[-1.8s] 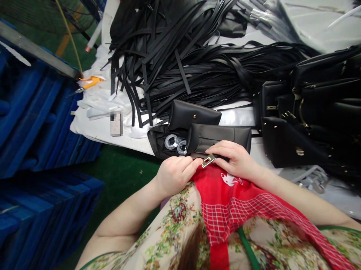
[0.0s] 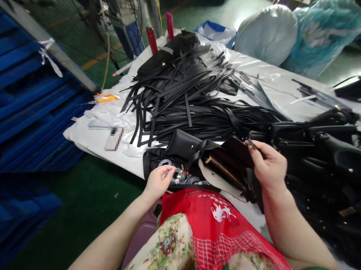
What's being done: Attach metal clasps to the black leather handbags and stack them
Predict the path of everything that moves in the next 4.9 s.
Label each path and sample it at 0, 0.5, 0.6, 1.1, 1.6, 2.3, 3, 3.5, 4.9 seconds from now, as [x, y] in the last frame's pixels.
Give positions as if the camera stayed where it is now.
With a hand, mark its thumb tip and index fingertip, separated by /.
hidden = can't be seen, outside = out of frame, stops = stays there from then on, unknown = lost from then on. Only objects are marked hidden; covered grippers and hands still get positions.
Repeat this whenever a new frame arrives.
black leather handbag with gold clasp: [228, 169] [214, 129] [219, 131] [239, 138] [239, 154] [232, 167] [231, 165] [230, 161] [229, 169]
left hand: [173, 170]/[175, 171] [181, 155]/[183, 162] [184, 156]/[186, 163] [209, 152]/[208, 159] [224, 166]/[221, 174] [210, 180]/[206, 178] [209, 175]/[206, 179] [206, 173]/[206, 178] [204, 173]/[204, 178]
right hand: [252, 150]/[249, 143] [225, 126]/[224, 126] [235, 123]/[234, 124] [277, 128]/[275, 129] [278, 166]/[275, 168] [215, 180]/[209, 177] [213, 173]/[217, 176] [212, 174]/[213, 175] [210, 178]/[209, 175]

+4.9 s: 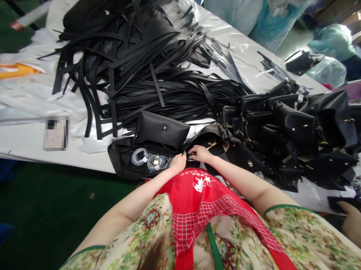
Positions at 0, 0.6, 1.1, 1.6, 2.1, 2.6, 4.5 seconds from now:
black leather handbag with gold clasp: [206, 146] [204, 144] [205, 143] [207, 141] [206, 142] [208, 142] [199, 105]
right hand: [190, 158]/[189, 155] [192, 160]/[192, 159] [191, 155]/[192, 155] [191, 156]/[192, 157] [190, 156]/[191, 155] [190, 155]/[191, 153] [182, 109]/[183, 110]

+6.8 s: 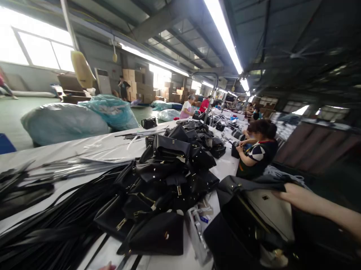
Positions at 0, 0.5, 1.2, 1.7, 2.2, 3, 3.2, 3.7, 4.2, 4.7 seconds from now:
black leather handbag with gold studs and clasp: [155, 234] [155, 234] [155, 234] [154, 241] outside outside outside outside outside outside

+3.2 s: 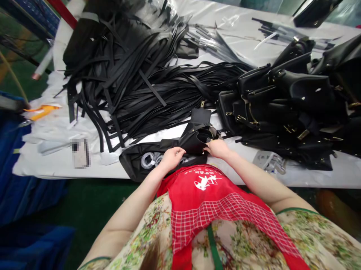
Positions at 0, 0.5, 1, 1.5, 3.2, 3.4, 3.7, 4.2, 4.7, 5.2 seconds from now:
black leather handbag with gold studs and clasp: [196, 137] [214, 151] [218, 154] [219, 155] [206, 136] [206, 138] [204, 139] [202, 140] [198, 143] [204, 134]
left hand: [185, 152]/[186, 154] [207, 154]/[206, 151] [207, 159]/[207, 160] [208, 164]/[205, 166] [183, 147]/[186, 150] [188, 140]/[192, 142] [197, 139]/[198, 145] [192, 139]/[192, 146] [185, 138]/[187, 143] [196, 147]/[196, 148]
right hand: [205, 149]/[208, 148] [208, 142]/[214, 146] [207, 149]/[215, 152] [210, 147]/[218, 151] [231, 117]/[220, 121] [228, 112]/[216, 116] [219, 106]/[213, 109] [218, 112]/[212, 111] [214, 114]/[211, 113] [205, 137]/[198, 147]

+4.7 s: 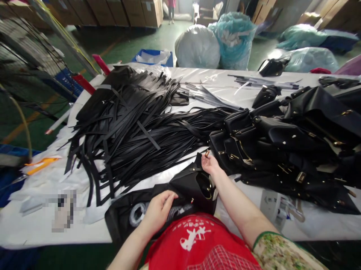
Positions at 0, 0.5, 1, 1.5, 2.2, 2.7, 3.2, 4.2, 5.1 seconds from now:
left hand: [174, 195]/[178, 199] [187, 205]/[188, 206] [190, 205]/[191, 213] [197, 206]/[193, 217] [193, 214]/[192, 206] [190, 214]/[192, 205] [186, 203]/[187, 205] [189, 215]/[194, 209] [189, 214]/[191, 210]
right hand: [207, 155]/[204, 154] [196, 191]/[191, 201] [198, 187]/[191, 196] [196, 189]/[189, 199] [197, 192]/[193, 199] [196, 190]/[191, 198] [196, 196]/[192, 204] stops

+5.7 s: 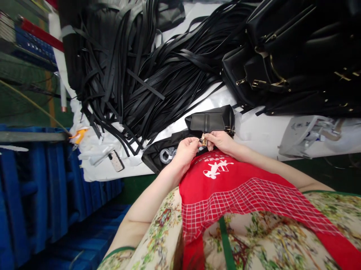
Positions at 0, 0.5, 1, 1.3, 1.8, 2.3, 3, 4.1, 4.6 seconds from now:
black leather handbag with gold studs and clasp: [210, 122] [212, 122] [212, 122] [210, 122] [209, 123] [210, 122] [212, 121] [211, 122] [204, 126]
left hand: [202, 140]/[201, 145] [204, 142]/[200, 138] [193, 137]/[194, 138] [203, 143]/[202, 139] [204, 141]/[202, 144] [200, 141]/[202, 142] [201, 141]/[201, 142] [200, 130]/[205, 131] [199, 148]/[198, 152]
right hand: [204, 134]/[207, 142] [203, 135]/[206, 143] [204, 137]/[206, 142] [204, 137]/[205, 143] [203, 140]/[208, 146] [204, 144]/[206, 143] [204, 144]/[206, 144] [201, 143]/[207, 148] [201, 141]/[205, 146]

